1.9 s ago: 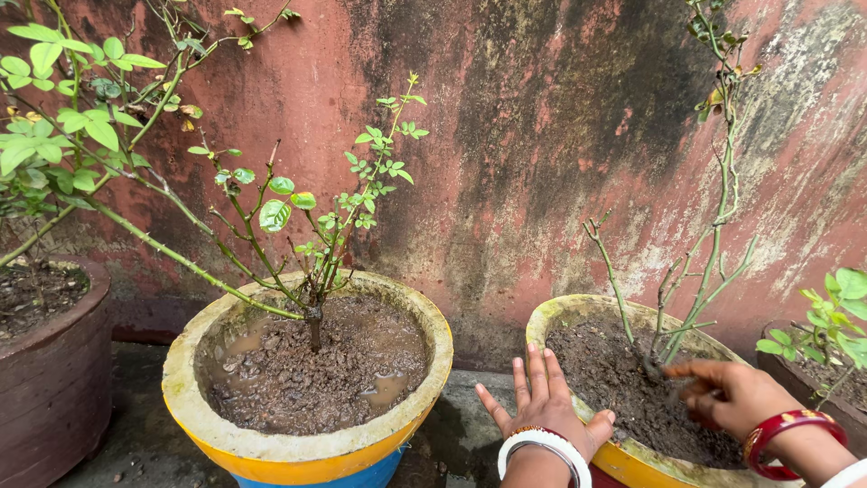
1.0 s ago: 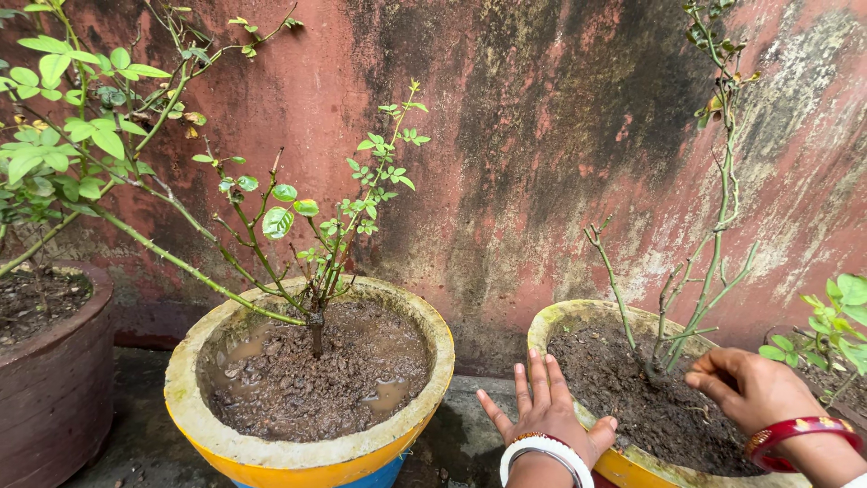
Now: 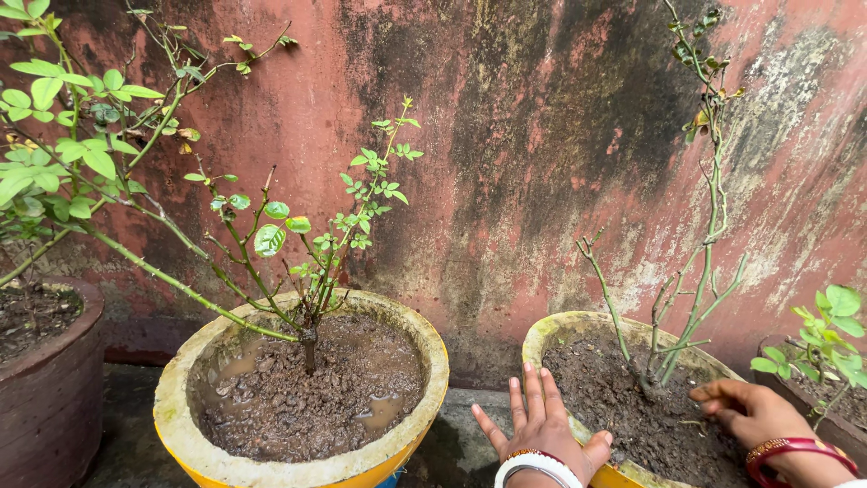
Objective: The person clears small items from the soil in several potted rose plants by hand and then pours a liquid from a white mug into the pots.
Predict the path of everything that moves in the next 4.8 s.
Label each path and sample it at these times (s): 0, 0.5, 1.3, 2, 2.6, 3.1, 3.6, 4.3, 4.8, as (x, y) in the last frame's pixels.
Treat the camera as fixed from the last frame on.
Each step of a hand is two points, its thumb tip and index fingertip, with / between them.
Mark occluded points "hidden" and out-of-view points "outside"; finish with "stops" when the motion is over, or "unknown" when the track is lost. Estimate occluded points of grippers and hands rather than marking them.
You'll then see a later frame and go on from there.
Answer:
small dark clump of debris: hidden hidden hidden hidden hidden (737, 425) (760, 380) hidden hidden
right hand: (715, 410)/(698, 396) (667, 435)/(667, 429) (674, 429)/(658, 416) (708, 471)/(707, 450) (730, 480)/(723, 462) (736, 441)/(742, 430) (768, 380)/(775, 398) (693, 450)/(678, 428) (694, 407)/(681, 398)

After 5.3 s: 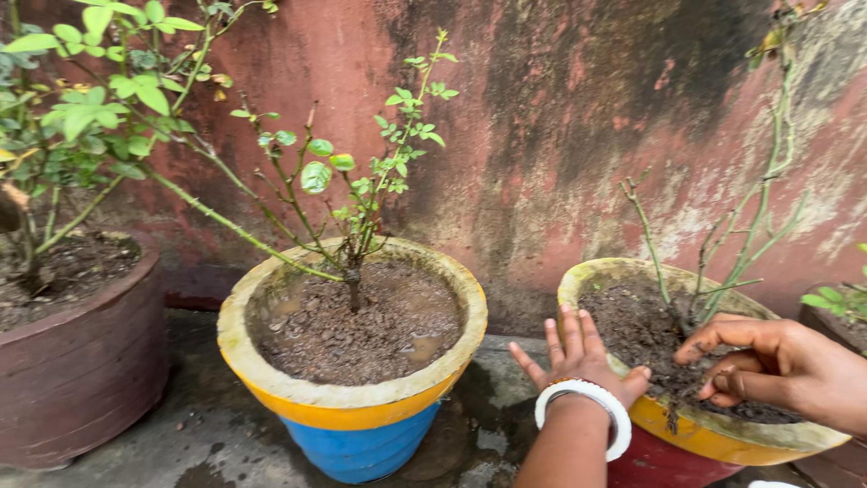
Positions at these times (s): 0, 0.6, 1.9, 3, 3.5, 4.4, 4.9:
left hand: (646, 378)/(577, 313) (643, 379)/(577, 315) (626, 358)/(580, 313) stops
right hand: (724, 384)/(693, 360) (700, 363)/(699, 351) (651, 391)/(637, 371) (714, 376)/(703, 363) (722, 332)/(732, 331) (712, 346)/(719, 341) (713, 347)/(716, 343)

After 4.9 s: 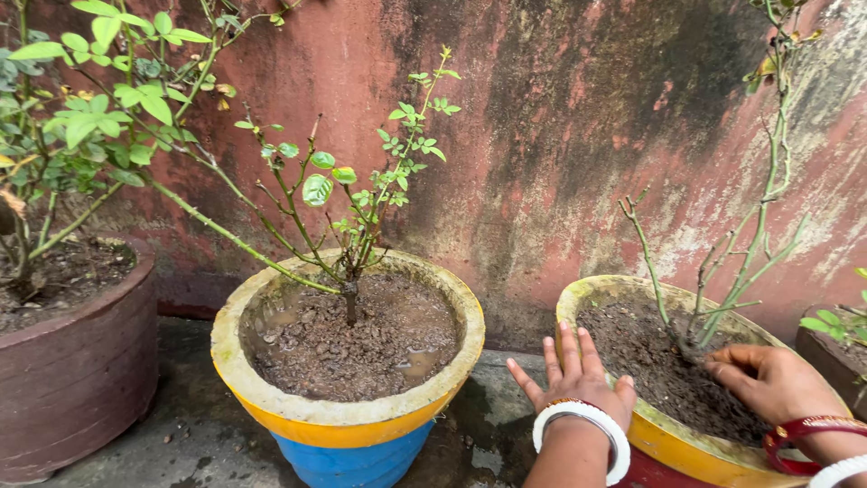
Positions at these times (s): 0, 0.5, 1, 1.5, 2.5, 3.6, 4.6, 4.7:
left hand: (625, 379)/(578, 331) (625, 379)/(576, 329) (626, 377)/(577, 327) (625, 376)/(579, 327) (630, 378)/(583, 331) (635, 350)/(584, 296) (641, 384)/(593, 315) (645, 390)/(595, 318)
right hand: (711, 368)/(714, 364) (708, 379)/(710, 375) (679, 410)/(674, 408) (758, 403)/(747, 401) (688, 417)/(648, 385) (744, 411)/(745, 402) (752, 383)/(725, 354) (741, 369)/(727, 348)

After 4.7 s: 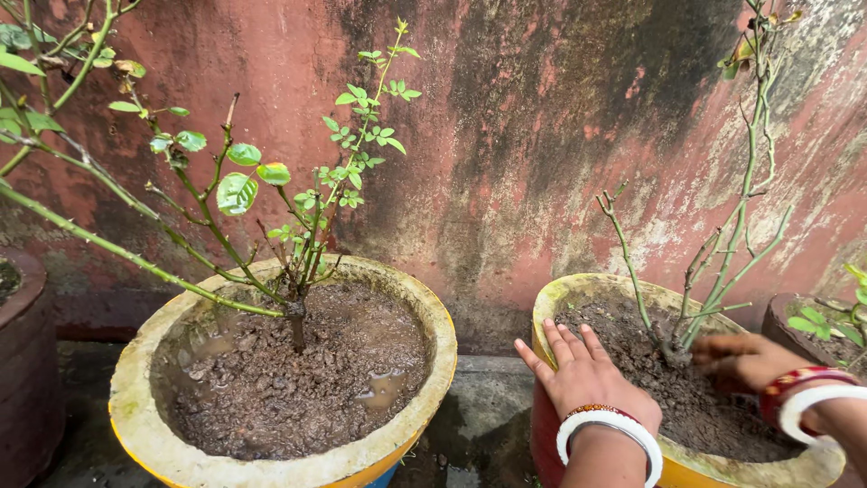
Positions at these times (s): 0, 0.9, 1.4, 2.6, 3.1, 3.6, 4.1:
left hand: (630, 405)/(574, 326) (634, 409)/(584, 334) (627, 406)/(581, 335) (634, 409)/(581, 340) (635, 396)/(582, 336) (643, 410)/(585, 361) (636, 403)/(582, 352)
right hand: (712, 367)/(696, 346) (756, 433)/(734, 396) (735, 435)/(720, 403) (737, 354)/(728, 344) (698, 350)/(682, 328) (689, 355)/(674, 342) (672, 336)/(658, 325)

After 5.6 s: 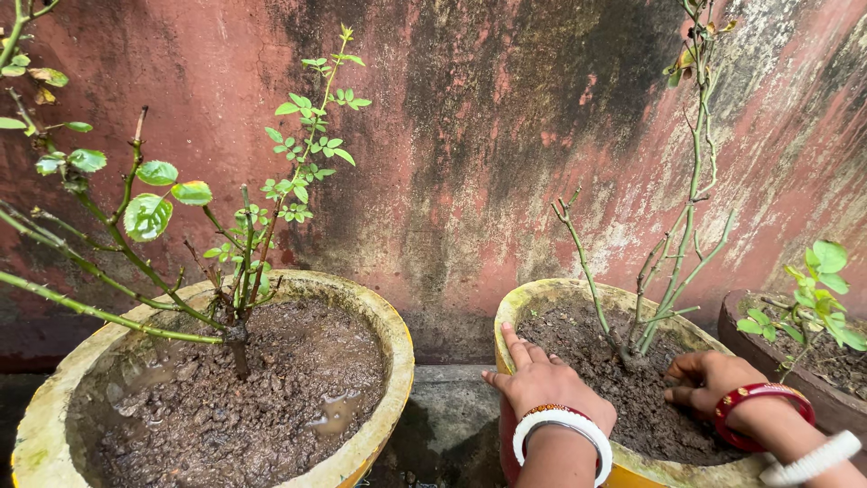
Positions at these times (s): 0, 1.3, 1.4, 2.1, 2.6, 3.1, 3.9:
left hand: (588, 405)/(540, 370) (564, 402)/(520, 342) (551, 401)/(516, 347) (552, 402)/(523, 346) (563, 408)/(513, 341) stops
right hand: (670, 397)/(677, 384) (654, 416)/(634, 401) (635, 435)/(613, 421) (619, 432)/(582, 415) (541, 343)/(528, 321) (531, 337)/(539, 327) (630, 397)/(615, 388)

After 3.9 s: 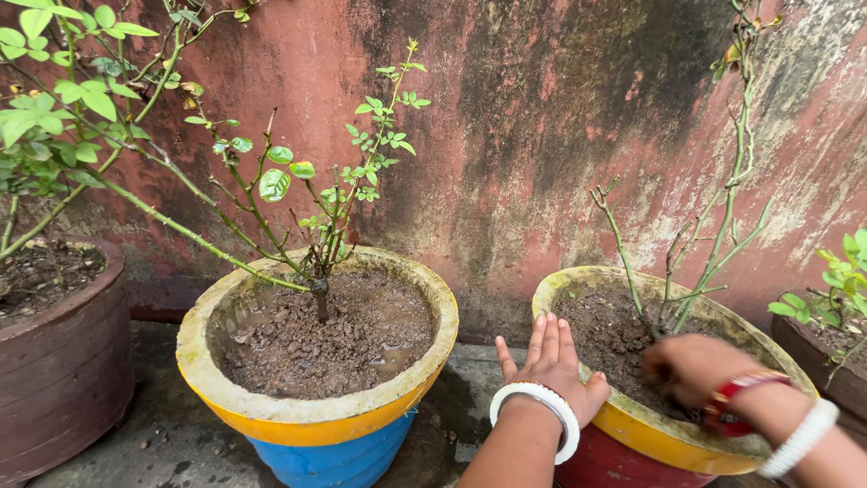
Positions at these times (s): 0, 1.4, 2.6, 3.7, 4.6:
left hand: (596, 376)/(558, 321) (600, 382)/(562, 330) (695, 424)/(600, 323) (636, 389)/(604, 332) (633, 390)/(603, 333)
right hand: (669, 385)/(654, 376) (761, 414)/(712, 408) (686, 389)/(690, 381) (756, 409)/(700, 392) (704, 386)/(701, 346)

